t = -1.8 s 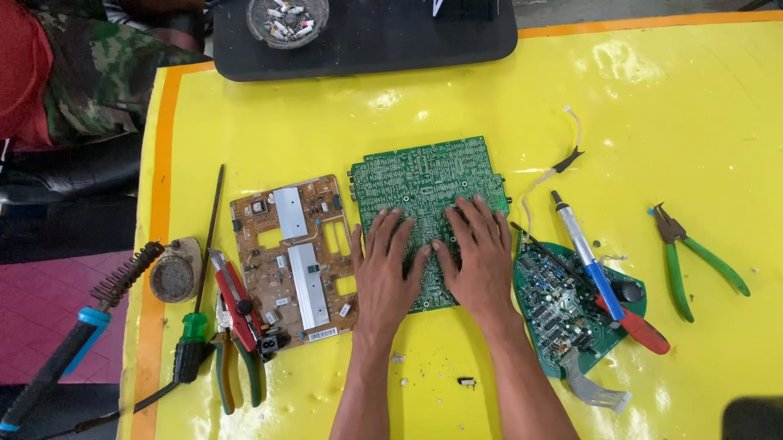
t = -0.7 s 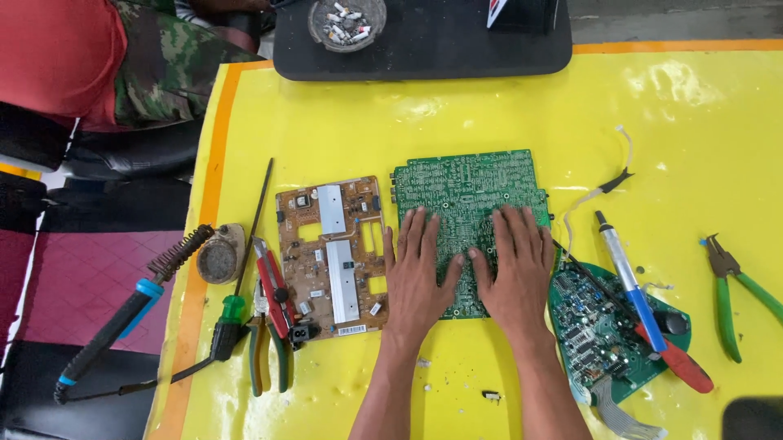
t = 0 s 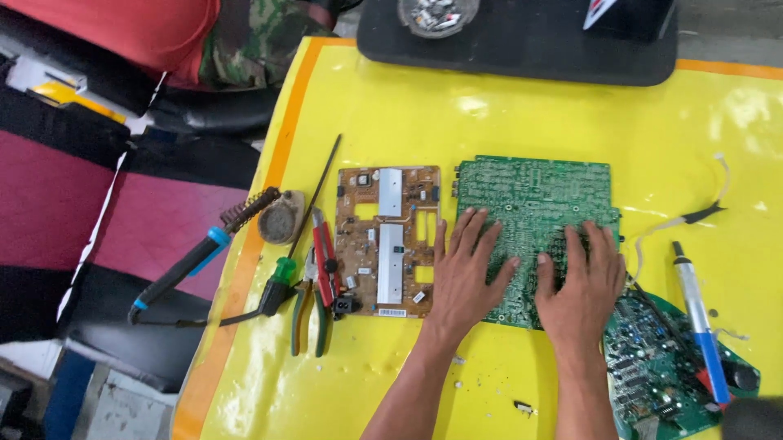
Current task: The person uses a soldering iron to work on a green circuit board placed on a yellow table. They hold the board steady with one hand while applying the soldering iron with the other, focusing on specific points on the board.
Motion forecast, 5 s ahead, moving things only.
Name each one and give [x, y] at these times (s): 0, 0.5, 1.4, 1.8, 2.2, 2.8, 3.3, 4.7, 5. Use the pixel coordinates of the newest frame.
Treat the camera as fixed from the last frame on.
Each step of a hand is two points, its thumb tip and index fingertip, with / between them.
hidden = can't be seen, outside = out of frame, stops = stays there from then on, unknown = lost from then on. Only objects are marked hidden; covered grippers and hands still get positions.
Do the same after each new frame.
left hand: [520, 258]/[499, 225] [521, 262]/[503, 219] [522, 261]/[505, 221] [522, 262]/[510, 219] [522, 259]/[511, 214] [524, 261]/[515, 228] [519, 256]/[514, 230] [525, 259]/[511, 218] [528, 260]/[499, 203]
right hand: [543, 252]/[565, 229] [542, 253]/[564, 227] [543, 252]/[566, 226] [547, 252]/[562, 230] [553, 251]/[564, 231] [551, 251]/[568, 232] [552, 252]/[560, 236] [547, 252]/[575, 225] [541, 253]/[584, 217]

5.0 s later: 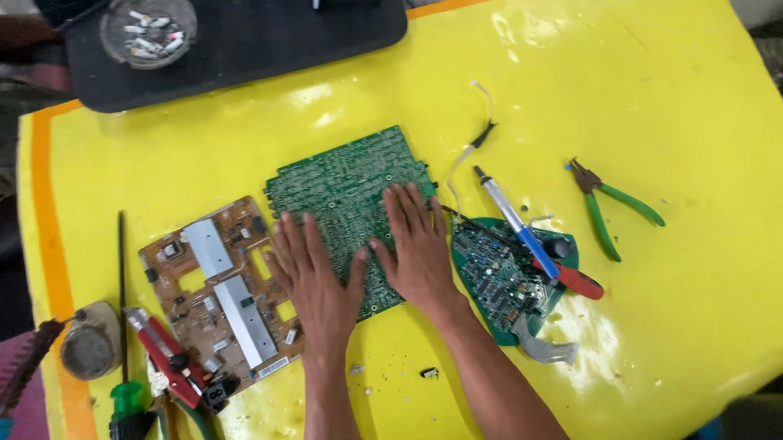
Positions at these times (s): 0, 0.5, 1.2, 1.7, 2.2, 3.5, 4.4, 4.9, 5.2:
blue and silver desoldering pump: [516, 224] [516, 224] [516, 224] [516, 224] [516, 224] [500, 197] [419, 230] stops
left hand: [366, 249]/[309, 213] [366, 249]/[316, 212] [365, 249]/[313, 213] [365, 251]/[337, 223] [367, 257]/[334, 228] [372, 275]/[326, 234] [371, 273]/[322, 233] [367, 285]/[332, 248] [221, 313]/[187, 309]
right hand: [370, 237]/[384, 190] [370, 238]/[383, 196] [375, 233]/[385, 201] [384, 228]/[394, 196] [379, 234]/[391, 196] [509, 171]/[490, 153] [382, 219]/[383, 209] [384, 220]/[383, 214] [379, 221]/[380, 216]

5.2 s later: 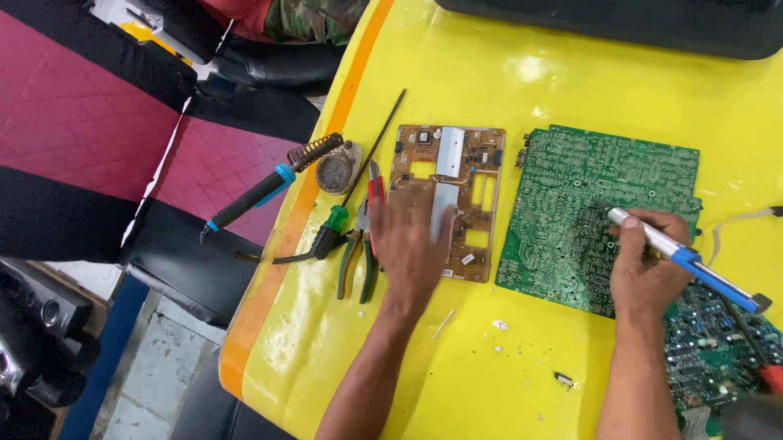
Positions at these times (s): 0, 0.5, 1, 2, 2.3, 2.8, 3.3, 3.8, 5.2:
blue and silver desoldering pump: [679, 254] [684, 252] [679, 251] [677, 254] [677, 252] [595, 271] [587, 261] [651, 261] [674, 267]
pliers with green and yellow handles: [358, 251] [368, 262] [379, 275] [350, 264] [352, 279] [531, 240] [539, 224] [518, 227] [534, 226]
black rubber tube: [306, 257] [306, 257] [306, 257] [343, 259] [354, 260] [343, 286] stops
left hand: [454, 202]/[434, 183] [399, 212]/[368, 209] [394, 239]/[374, 202] [370, 282]/[331, 266] [367, 301]/[337, 278] [514, 248]/[537, 222] [574, 234]/[556, 182] [521, 210]/[526, 207] [555, 209]/[550, 200]
right hand: [630, 218]/[634, 215] [634, 216]/[635, 211] [637, 219]/[636, 212] [637, 219]/[647, 212] [645, 216]/[650, 208] [575, 276]/[575, 215] [581, 233]/[570, 205] [635, 223]/[654, 196] [641, 216]/[644, 206]

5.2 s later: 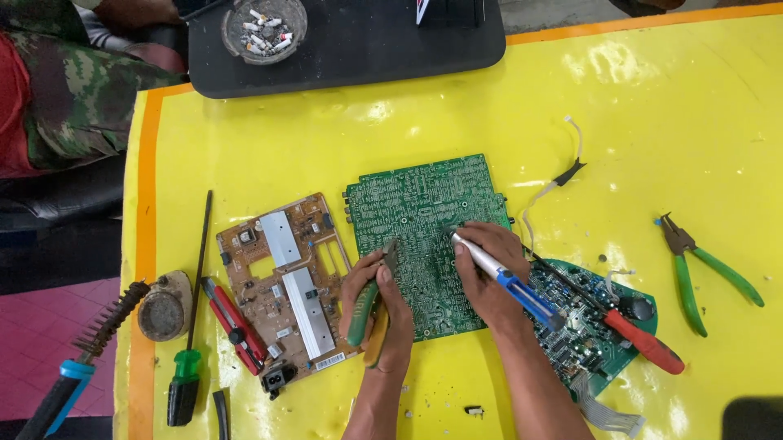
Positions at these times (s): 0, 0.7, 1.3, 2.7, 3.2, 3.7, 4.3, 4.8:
blue and silver desoldering pump: [502, 275] [505, 274] [481, 279] [491, 274] [495, 274] [492, 274] [496, 274] [499, 276]
pliers with green and yellow handles: [373, 299] [370, 298] [369, 304] [349, 304] [354, 304] [355, 306] [358, 304] [363, 304]
left hand: [384, 275]/[376, 268] [376, 272]/[373, 268] [388, 269]/[382, 268] [361, 266]/[359, 263] [369, 266]/[365, 262] [368, 266]/[365, 262] [376, 268]/[371, 263] [383, 267]/[382, 266]
right hand: [457, 244]/[457, 233] [453, 247]/[448, 244] [431, 257]/[433, 246] [448, 247]/[450, 235] [453, 246]/[454, 234] [453, 245]/[456, 231] [453, 244]/[458, 232] [453, 248]/[454, 240]

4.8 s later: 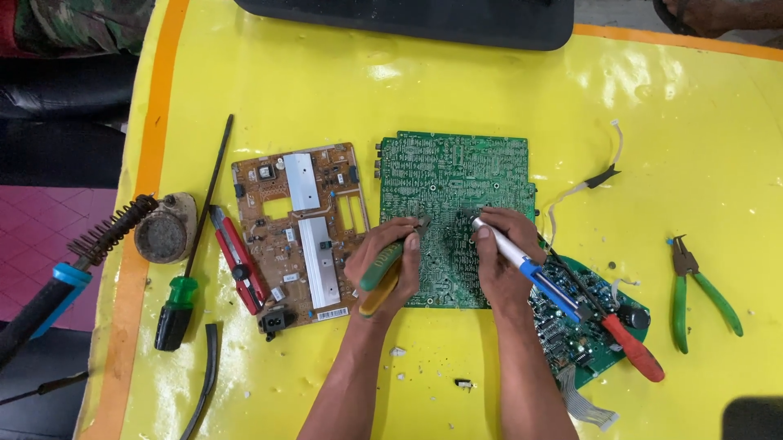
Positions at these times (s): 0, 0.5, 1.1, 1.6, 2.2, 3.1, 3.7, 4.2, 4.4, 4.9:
blue and silver desoldering pump: [525, 263] [530, 262] [530, 264] [543, 264] [542, 268] [545, 267] [554, 268] [532, 268] [528, 270] [526, 278]
right hand: [484, 227]/[484, 220] [488, 226]/[485, 222] [483, 226]/[481, 226] [504, 224]/[497, 223] [512, 222]/[506, 222] [527, 218]/[522, 223] [529, 222]/[517, 229] [494, 228]/[489, 234] [483, 231]/[482, 232] [480, 238]/[478, 234]

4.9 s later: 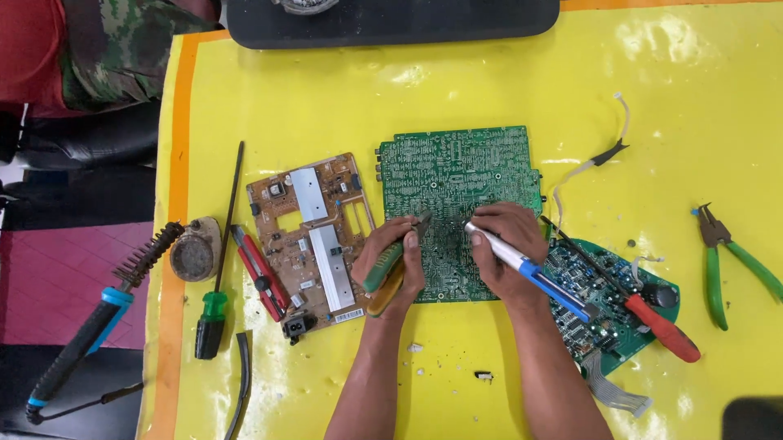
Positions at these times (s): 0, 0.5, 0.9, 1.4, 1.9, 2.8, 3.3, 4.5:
blue and silver desoldering pump: [524, 265] [531, 251] [533, 256] [534, 251] [535, 253] [529, 252] [525, 253] [516, 253]
right hand: [472, 230]/[472, 227] [490, 216]/[485, 213] [490, 217]/[490, 214] [490, 216]/[485, 217] [490, 215]/[489, 217] [485, 216]/[484, 216] [481, 219]/[477, 221] [476, 218]/[476, 213]

